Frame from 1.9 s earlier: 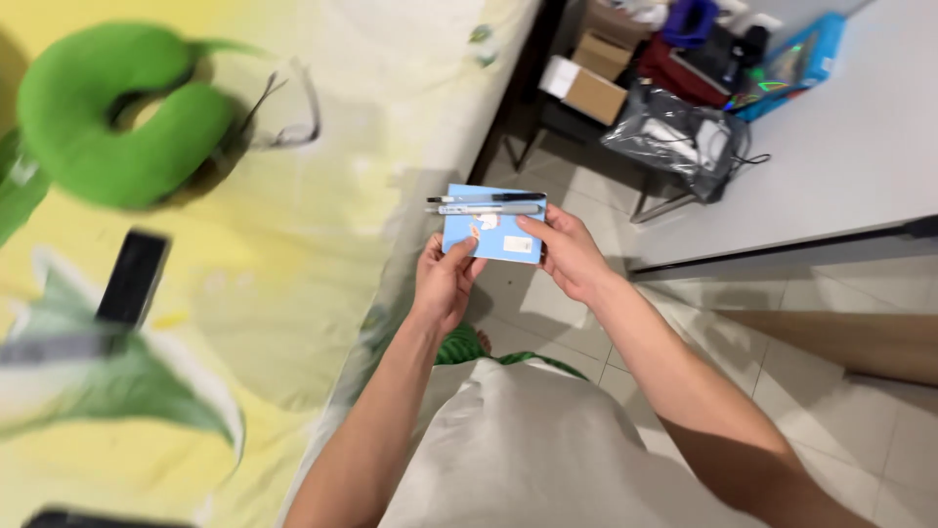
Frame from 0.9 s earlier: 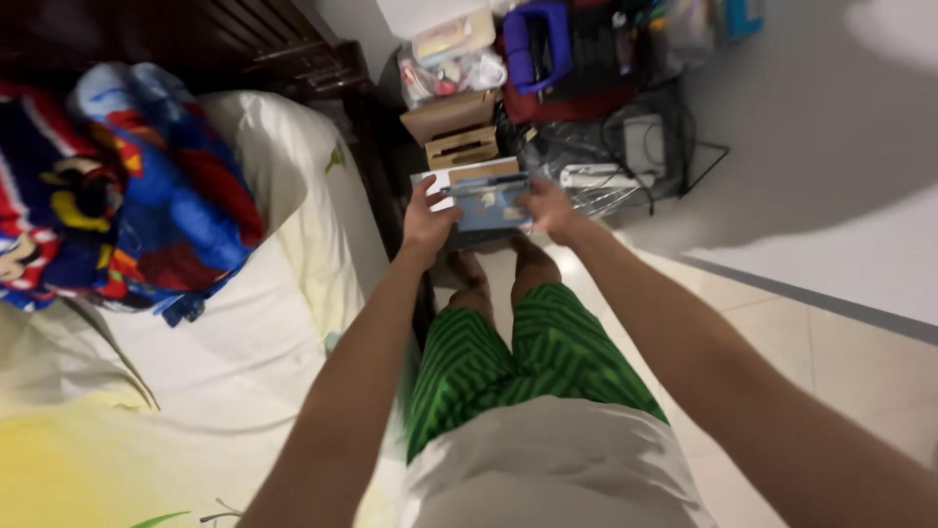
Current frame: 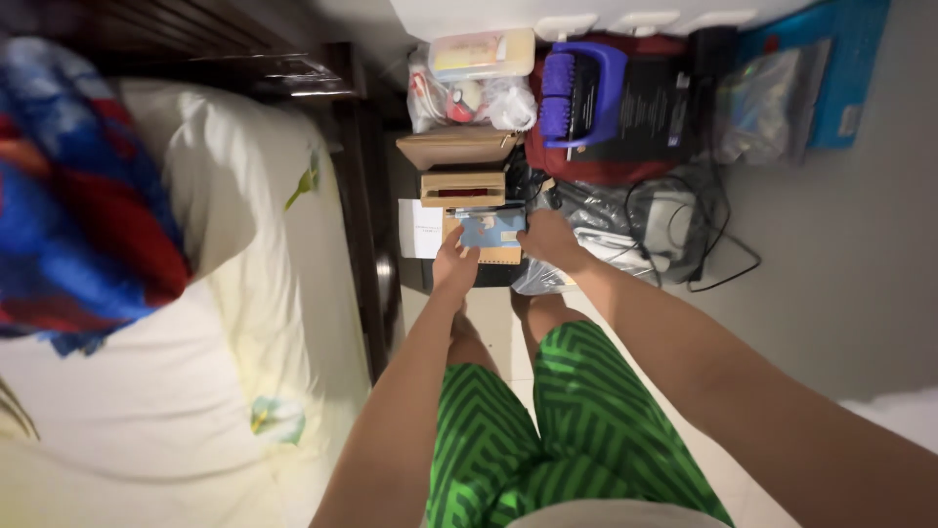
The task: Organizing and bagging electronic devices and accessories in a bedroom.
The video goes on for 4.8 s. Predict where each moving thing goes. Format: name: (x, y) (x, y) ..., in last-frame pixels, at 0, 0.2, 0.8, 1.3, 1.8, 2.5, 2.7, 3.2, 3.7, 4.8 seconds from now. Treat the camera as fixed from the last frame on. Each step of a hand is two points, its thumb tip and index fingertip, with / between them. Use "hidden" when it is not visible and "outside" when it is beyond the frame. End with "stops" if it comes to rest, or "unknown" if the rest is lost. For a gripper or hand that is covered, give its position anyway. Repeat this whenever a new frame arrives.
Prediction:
small blue notebook with pens: (490, 229) (380, 120) stops
left hand: (473, 252)/(457, 229) (429, 284)/(420, 263) outside outside outside outside outside outside outside outside
right hand: (520, 234)/(532, 231) (494, 250)/(498, 244) outside outside outside outside outside outside outside unknown

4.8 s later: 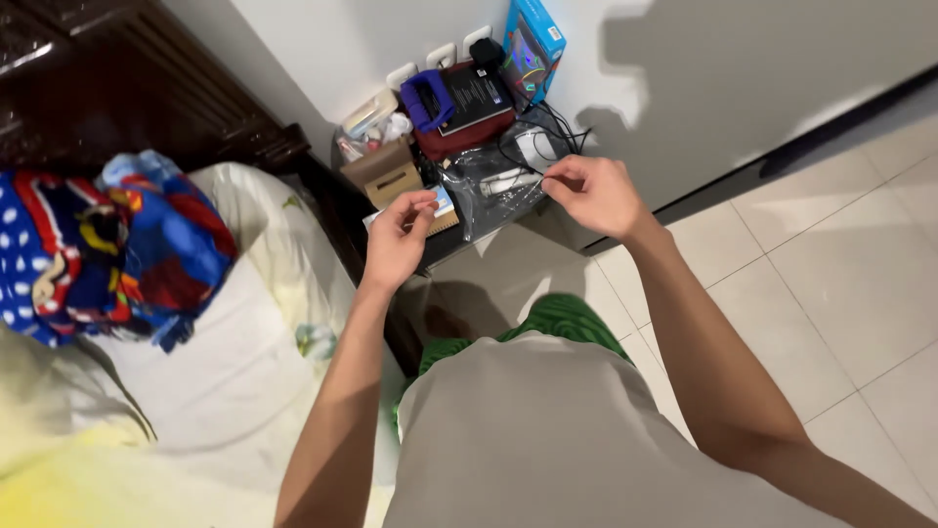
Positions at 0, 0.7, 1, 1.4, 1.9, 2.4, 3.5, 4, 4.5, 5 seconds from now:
clear plastic bag with electronics: (501, 173) (501, 173) (501, 173) (501, 173) (501, 173) (501, 173) (557, 172) (563, 179) (540, 176) (528, 168)
black LED light panel with stand and cord: (533, 150) (533, 150) (533, 150) (533, 150) (533, 150) (533, 150) (533, 150) (533, 150) (575, 128) (552, 118)
shiny holographic pouch: (523, 62) (523, 62) (549, 34) (561, 26) (567, 21) (600, 18) stops
black power adapter cable: (564, 135) (564, 135) (564, 135) (564, 135) (564, 135) (564, 135) (564, 135) (621, 124) (611, 133) (584, 135)
left hand: (426, 207)/(430, 195) (457, 97)/(456, 91) (502, 59)/(501, 56) (506, 60)/(505, 58) (511, 86)/(509, 86) (517, 87)/(504, 95) (529, 142)/(507, 157) (525, 157)/(521, 172) (514, 150)/(516, 154) (512, 154)/(515, 150)
right hand: (547, 184)/(549, 177) (574, 66)/(590, 36) (559, 55)/(581, 18) (568, 56)/(559, 33) (585, 42)/(578, 30) (563, 71)/(567, 71) (584, 121)/(616, 97) (602, 117)/(610, 113) (594, 115)/(598, 114) (576, 118)/(580, 114)

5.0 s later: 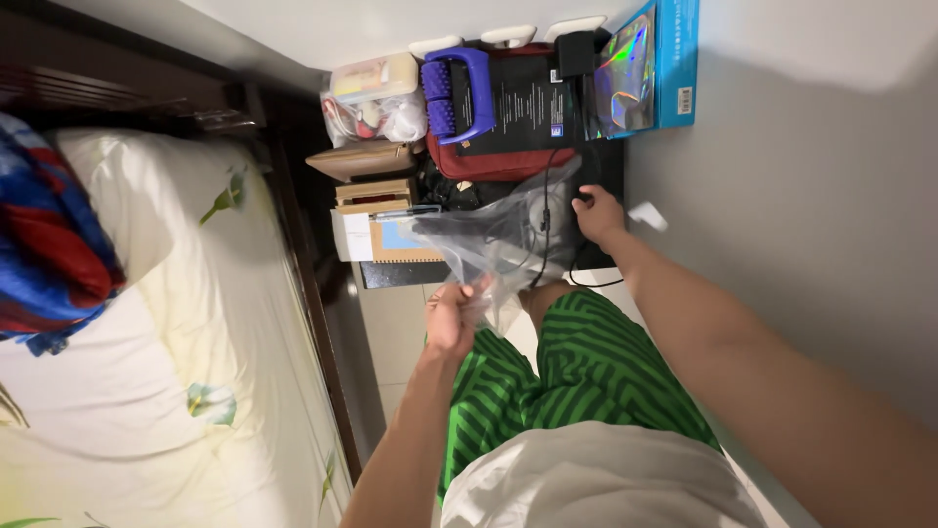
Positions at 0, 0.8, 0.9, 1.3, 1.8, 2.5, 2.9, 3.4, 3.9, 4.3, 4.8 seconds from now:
clear plastic bag with electronics: (501, 239) (465, 380) (467, 412) (437, 457) outside outside outside outside outside outside outside
black LED light panel with stand and cord: (533, 223) (518, 381) (529, 425) (475, 457) outside outside outside outside outside outside outside
black power adapter cable: (580, 220) (671, 250) (675, 255) (704, 271) hidden hidden hidden hidden hidden hidden hidden
left hand: (463, 289)/(465, 292) (396, 407)/(397, 410) (400, 430)/(391, 445) (349, 484)/(341, 505) outside outside outside outside outside outside outside
right hand: (574, 202)/(582, 190) (612, 200)/(618, 203) (614, 205)/(619, 205) (601, 205)/(608, 186) (543, 257)/(544, 214) outside outside outside outside outside outside

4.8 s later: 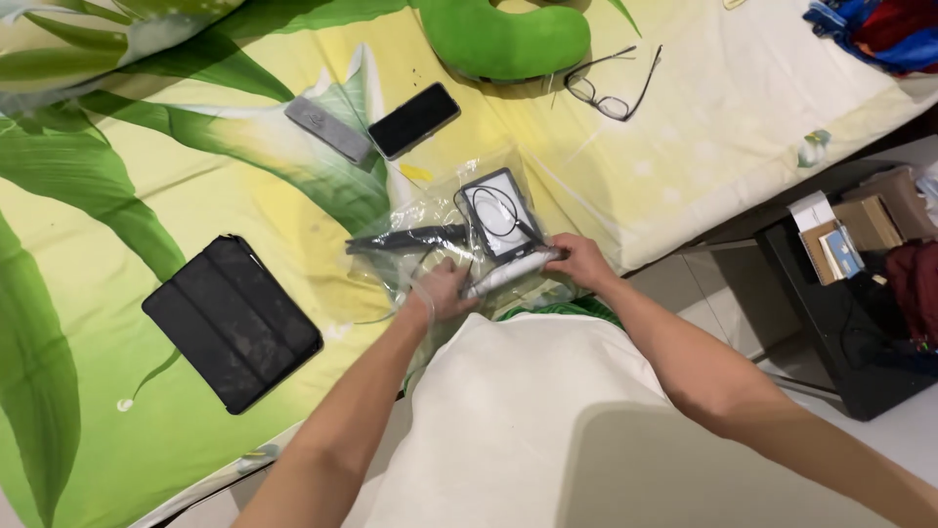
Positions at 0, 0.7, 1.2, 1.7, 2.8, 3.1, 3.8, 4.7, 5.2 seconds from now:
clear plastic bag with electronics: (457, 242) (465, 249) (474, 247) (483, 244) (496, 226) (489, 215) (478, 218) (476, 223) (475, 211)
black LED light panel with stand and cord: (472, 230) (472, 230) (472, 230) (472, 230) (491, 202) (490, 188) (464, 188) (460, 202) (462, 194)
left hand: (474, 303)/(468, 277) (477, 299)/(484, 287) (497, 300)/(503, 294) (508, 292)/(482, 276) (453, 270)/(445, 250) (421, 303)/(411, 286) (424, 252)/(412, 243) (425, 264)/(408, 252) (427, 256)/(408, 249)
right hand: (545, 269)/(546, 250) (566, 214)/(563, 221) (575, 231)/(572, 233) (565, 236)/(566, 231) (572, 209)/(570, 198) (578, 185)/(588, 174) (508, 279)/(503, 250) (498, 211)/(501, 197) (490, 208)/(499, 194)

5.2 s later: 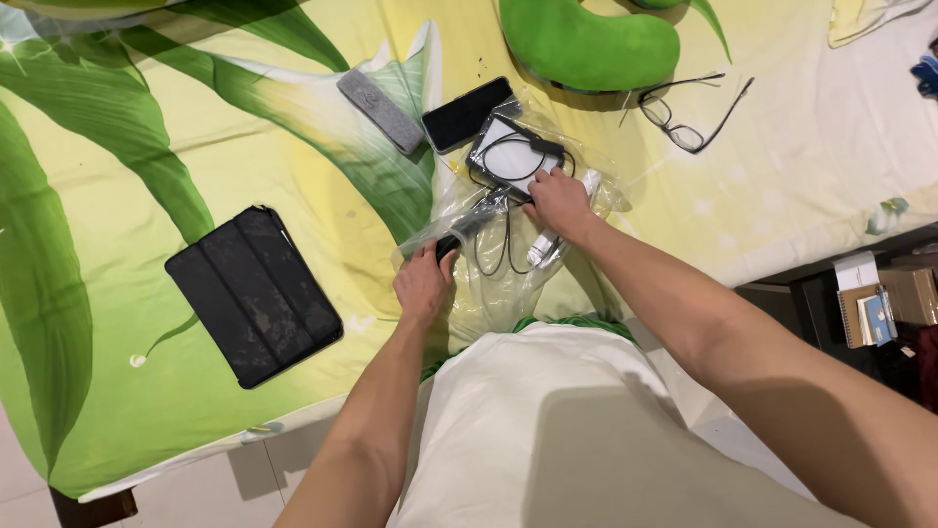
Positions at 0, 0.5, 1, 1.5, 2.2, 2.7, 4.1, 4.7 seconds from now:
clear plastic bag with electronics: (510, 213) (513, 205) (511, 218) (505, 211) (507, 229) (498, 247) (479, 248) (491, 237)
left hand: (452, 252)/(433, 240) (456, 251)/(437, 238) (457, 256)/(440, 241) (457, 258)/(443, 243) (435, 269)/(433, 236) (391, 294)/(351, 272) (480, 347)/(480, 347) (496, 344)/(482, 340)
right hand: (526, 211)/(539, 198) (526, 198)/(525, 166) (563, 209)/(482, 156) (526, 215)/(475, 151) (465, 305)/(455, 292) (502, 375)/(467, 339) (489, 383)/(478, 375) (506, 357)/(505, 363)

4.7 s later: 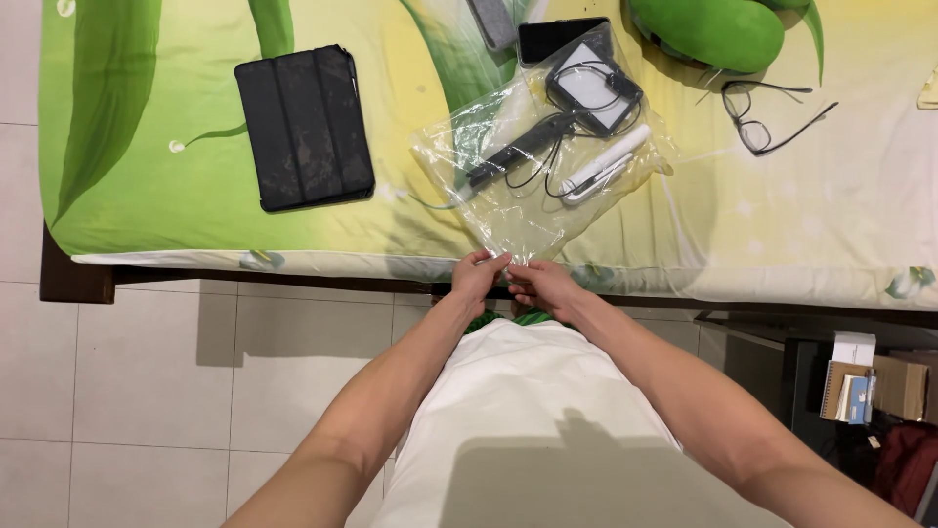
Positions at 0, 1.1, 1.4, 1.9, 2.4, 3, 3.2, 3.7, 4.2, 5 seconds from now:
left hand: (508, 255)/(494, 253) (502, 246)/(502, 251) (500, 240)/(498, 244) (495, 228)/(496, 231) (490, 217)/(488, 224) (473, 200)/(472, 208) (477, 203)/(475, 215) (465, 187)/(463, 192) (437, 179)/(432, 185) (434, 173)/(431, 177)
right hand: (514, 268)/(511, 274) (510, 256)/(504, 263) (508, 250)/(503, 259) (508, 244)/(503, 252) (509, 245)/(509, 249) (513, 256)/(513, 260) (516, 255)/(515, 259) (527, 267)/(529, 275) (531, 270)/(532, 277) (528, 274)/(529, 282)

